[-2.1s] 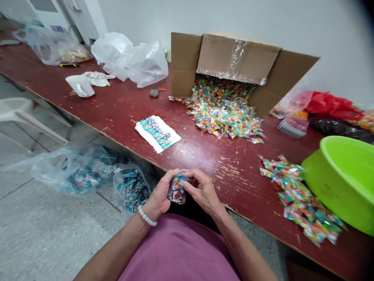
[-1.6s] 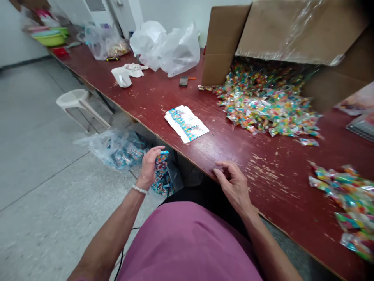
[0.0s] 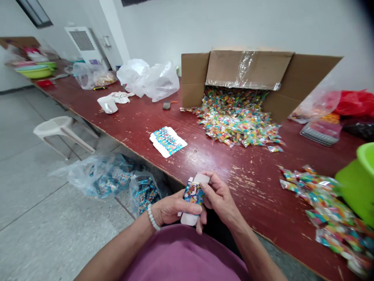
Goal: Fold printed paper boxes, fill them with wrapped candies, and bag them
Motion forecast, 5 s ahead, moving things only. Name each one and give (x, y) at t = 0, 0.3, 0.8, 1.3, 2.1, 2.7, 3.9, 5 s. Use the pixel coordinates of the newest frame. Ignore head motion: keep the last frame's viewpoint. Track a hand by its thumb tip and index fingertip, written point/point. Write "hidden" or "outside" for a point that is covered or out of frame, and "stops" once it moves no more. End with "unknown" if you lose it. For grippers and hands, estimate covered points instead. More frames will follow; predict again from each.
blue printed paper box: (193, 199) (197, 187) (202, 186) (199, 188) (197, 198) (195, 196) (190, 177) (197, 193)
left hand: (203, 211)/(207, 213) (209, 207)/(209, 198) (209, 195)/(206, 191) (202, 188)/(196, 173) (200, 182)/(201, 181) (196, 176)/(206, 183) (191, 175)/(186, 166) (197, 175)/(206, 187)
right hand: (202, 182)/(199, 175) (191, 191)/(197, 172) (204, 179)/(199, 174) (203, 180)/(203, 173) (205, 182)/(207, 183) (201, 180)/(200, 183) (231, 161)/(232, 159) (210, 181)/(210, 174)

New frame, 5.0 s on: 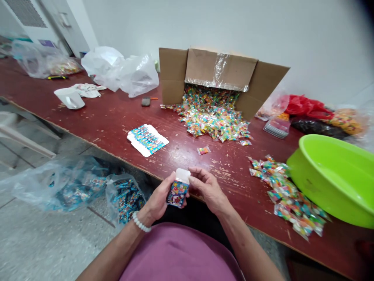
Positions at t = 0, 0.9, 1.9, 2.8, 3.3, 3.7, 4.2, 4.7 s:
blue printed paper box: hidden hidden (154, 146) (154, 144) (172, 194) (180, 181) (179, 183) (177, 178)
left hand: (178, 173)/(187, 183) (175, 171)/(189, 179) (128, 184)/(130, 179) (157, 149)/(150, 144) (181, 203)/(186, 201) (188, 199)/(188, 189) (190, 190)/(187, 189) (177, 181)/(167, 164)
right hand: (190, 177)/(191, 170) (179, 182)/(179, 182) (183, 178)/(183, 174) (183, 177)/(181, 176) (177, 178)/(176, 173) (166, 190)/(177, 168) (181, 174)/(179, 167) (182, 174)/(185, 165)

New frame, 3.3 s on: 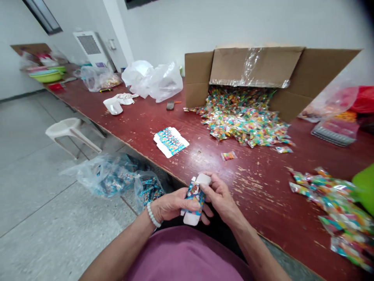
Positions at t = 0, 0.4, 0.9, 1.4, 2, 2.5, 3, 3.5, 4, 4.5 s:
blue printed paper box: (195, 199) (203, 187) (202, 188) (200, 183) (201, 197) (196, 202) (196, 197) (200, 191) (193, 175) (198, 182)
orange wrapped candy: (228, 155) (228, 155) (228, 155) (228, 155) (228, 155) (228, 155) (228, 155) (228, 155) (226, 157) (210, 174)
left hand: (205, 211)/(209, 208) (211, 206)/(211, 195) (213, 197)/(210, 195) (200, 185)/(190, 166) (202, 186)/(203, 186) (199, 179)/(207, 178) (200, 177)/(205, 173) (207, 186)/(207, 177) (193, 172)/(188, 169) (198, 186)/(195, 175)
right hand: (200, 183)/(199, 177) (189, 194)/(199, 172) (204, 178)/(201, 171) (205, 179)/(208, 169) (206, 183)/(208, 177) (206, 186)/(204, 190) (202, 181)/(204, 185) (208, 175)/(205, 175) (228, 155)/(229, 156) (217, 172)/(215, 173)

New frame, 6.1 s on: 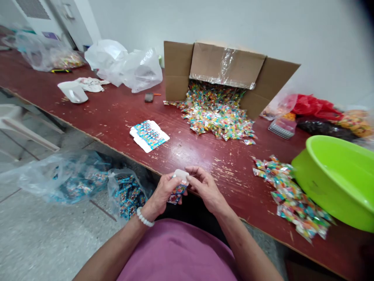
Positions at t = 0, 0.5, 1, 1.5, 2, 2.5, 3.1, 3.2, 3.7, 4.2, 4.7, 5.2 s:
blue printed paper box: (178, 190) (173, 190) (176, 192) (175, 192) (176, 193) (173, 196) (150, 186) (135, 185) hidden hidden hidden hidden
blue printed paper box: hidden hidden hidden hidden hidden hidden hidden (156, 142) (156, 142) (155, 140) (166, 189) (167, 183)
left hand: (185, 178)/(187, 182) (176, 177)/(181, 184) (179, 174)/(187, 182) (177, 168)/(188, 174) (175, 168)/(190, 175) (177, 178)/(185, 172) (149, 166)/(156, 165) (136, 168)/(144, 167) (150, 149)/(146, 142) (157, 147)/(150, 139) (174, 196)/(180, 199) (183, 188)/(182, 190)
right hand: (186, 176)/(186, 171) (188, 179)/(188, 176) (184, 181)/(185, 178) (185, 183)/(184, 184) (180, 182)/(183, 184) (173, 196)/(174, 184) (150, 200)/(153, 167) (150, 196)/(158, 160) (169, 177)/(166, 171) (171, 173)/(171, 168) (171, 172)/(171, 165) (172, 179)/(169, 180)

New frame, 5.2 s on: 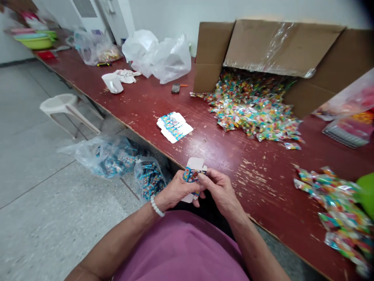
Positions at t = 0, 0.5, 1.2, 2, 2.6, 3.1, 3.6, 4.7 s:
blue printed paper box: (193, 178) (202, 175) (198, 175) (189, 170) (194, 174) (194, 169) (174, 202) (191, 187)
left hand: (209, 186)/(206, 187) (204, 180)/(196, 158) (204, 169)/(198, 158) (195, 150)/(200, 166) (199, 156)/(206, 171) (198, 155)/(201, 153) (177, 202)/(181, 195) (191, 170)/(200, 175)
right hand: (199, 175)/(194, 175) (209, 169)/(213, 161) (207, 162)/(208, 162) (197, 156)/(199, 157) (201, 160)/(201, 162) (205, 150)/(201, 146) (238, 122)/(236, 123) (200, 176)/(198, 169)

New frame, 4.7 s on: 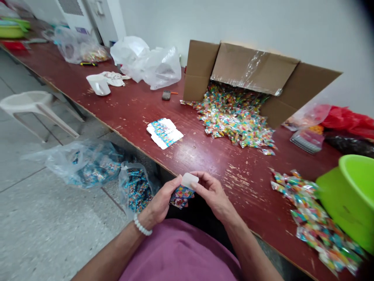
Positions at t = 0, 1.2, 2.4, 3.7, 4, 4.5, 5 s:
blue printed paper box: (182, 194) (177, 205) (176, 204) hidden hidden hidden hidden
blue printed paper box: hidden hidden hidden (170, 139) (170, 137) (189, 178) (190, 182)
left hand: (183, 176)/(190, 181) (181, 183)/(186, 190) (177, 177)/(190, 184) (163, 146)/(159, 138) (171, 143)/(164, 137) (189, 182)/(186, 178) (203, 202)/(197, 200)
right hand: (191, 183)/(189, 175) (188, 187)/(187, 189) (182, 193)/(182, 194) (194, 173)/(192, 171) (194, 173)/(192, 171) (198, 167)/(196, 162) (188, 188)/(189, 169)

